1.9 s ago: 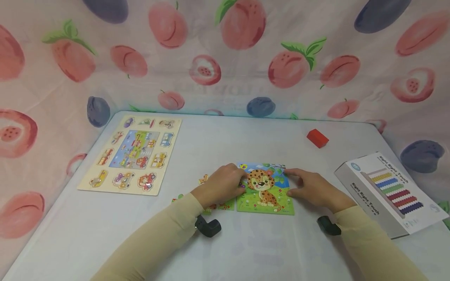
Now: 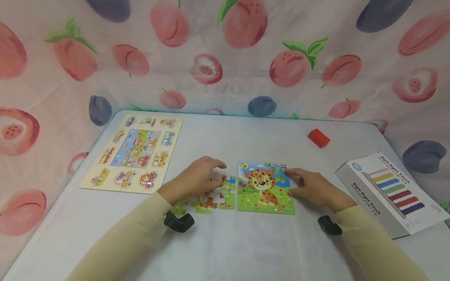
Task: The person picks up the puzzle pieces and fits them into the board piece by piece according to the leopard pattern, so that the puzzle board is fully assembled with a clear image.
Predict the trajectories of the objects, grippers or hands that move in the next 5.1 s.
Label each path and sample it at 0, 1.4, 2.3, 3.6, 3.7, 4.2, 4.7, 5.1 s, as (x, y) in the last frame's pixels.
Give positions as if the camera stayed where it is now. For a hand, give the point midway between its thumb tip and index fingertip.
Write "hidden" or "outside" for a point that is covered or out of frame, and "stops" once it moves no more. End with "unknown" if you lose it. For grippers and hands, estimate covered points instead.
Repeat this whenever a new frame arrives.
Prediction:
leopard face puzzle piece: hidden (206, 183) (206, 184) (223, 178) (225, 179) (239, 182) (252, 183) (260, 184)
left hand: (226, 176) (206, 182) (206, 185) (220, 181) (224, 181) (239, 183) (251, 186) (258, 184)

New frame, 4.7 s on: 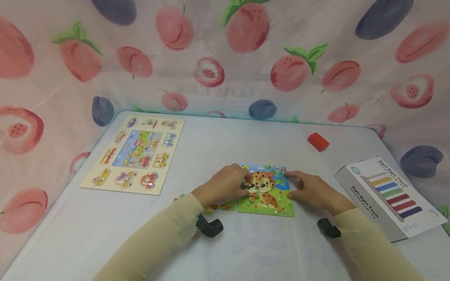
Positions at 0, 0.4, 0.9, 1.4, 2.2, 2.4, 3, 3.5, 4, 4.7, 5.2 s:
leopard face puzzle piece: (252, 185) (260, 185) (265, 185) stops
left hand: (251, 187) (259, 186) (263, 187) (262, 187) (263, 187) (263, 187) (254, 178) (235, 175) (228, 180) stops

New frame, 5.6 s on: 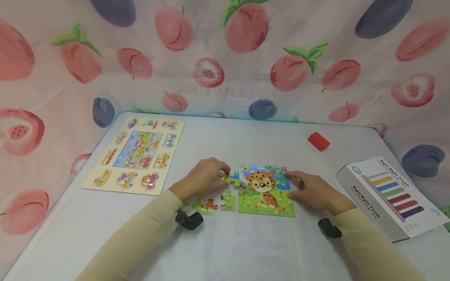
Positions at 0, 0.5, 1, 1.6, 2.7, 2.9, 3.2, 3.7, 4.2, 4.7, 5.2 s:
blue and green puzzle piece: (233, 180) (245, 180) (257, 182) (269, 181) (280, 185) stops
left hand: (230, 178) (245, 182) (255, 183) (263, 189) (275, 189) (277, 188) (278, 189) (278, 188) (278, 187) (271, 181) (250, 179)

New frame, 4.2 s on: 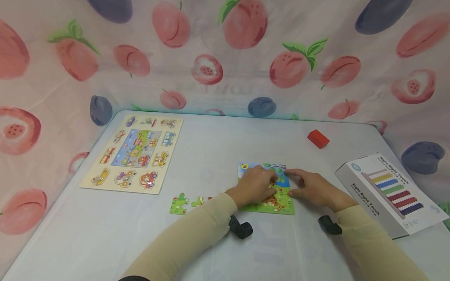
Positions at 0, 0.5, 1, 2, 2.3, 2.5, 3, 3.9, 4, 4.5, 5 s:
leopard tail corner puzzle piece: (228, 203) (228, 203) (228, 203) (228, 203) (228, 200) (229, 200) (228, 200) (254, 203) (260, 203) (279, 201) (282, 201)
left hand: (278, 185) (270, 179) (249, 178) (227, 197) (226, 200) (226, 200) (225, 200) (251, 203) (256, 202) (274, 197) (279, 198)

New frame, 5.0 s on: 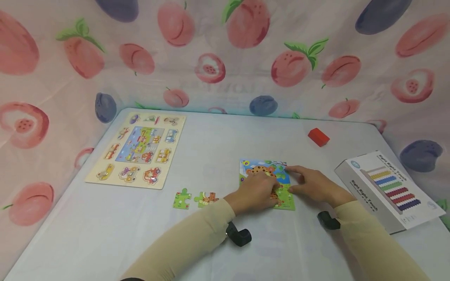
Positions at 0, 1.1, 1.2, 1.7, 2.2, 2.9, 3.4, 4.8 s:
leopard body puzzle piece: (207, 199) (207, 199) (207, 199) (207, 199) (207, 199) (207, 199) (207, 199) (222, 199)
left hand: (280, 195) (279, 194) (279, 194) (275, 191) (250, 185) (223, 188) (209, 195) (216, 198)

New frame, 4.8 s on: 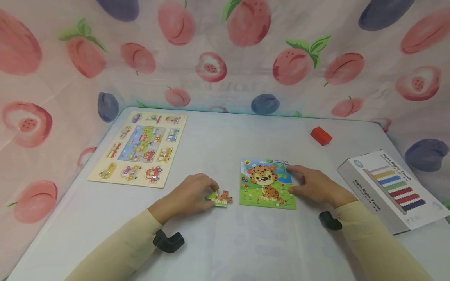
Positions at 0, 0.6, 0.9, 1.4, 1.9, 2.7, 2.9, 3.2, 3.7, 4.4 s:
leopard body puzzle piece: (221, 198) (246, 195) (253, 195) (262, 194) (267, 194) stops
left hand: (217, 197) (241, 194) (247, 194) (257, 193) (261, 193) (265, 193) stops

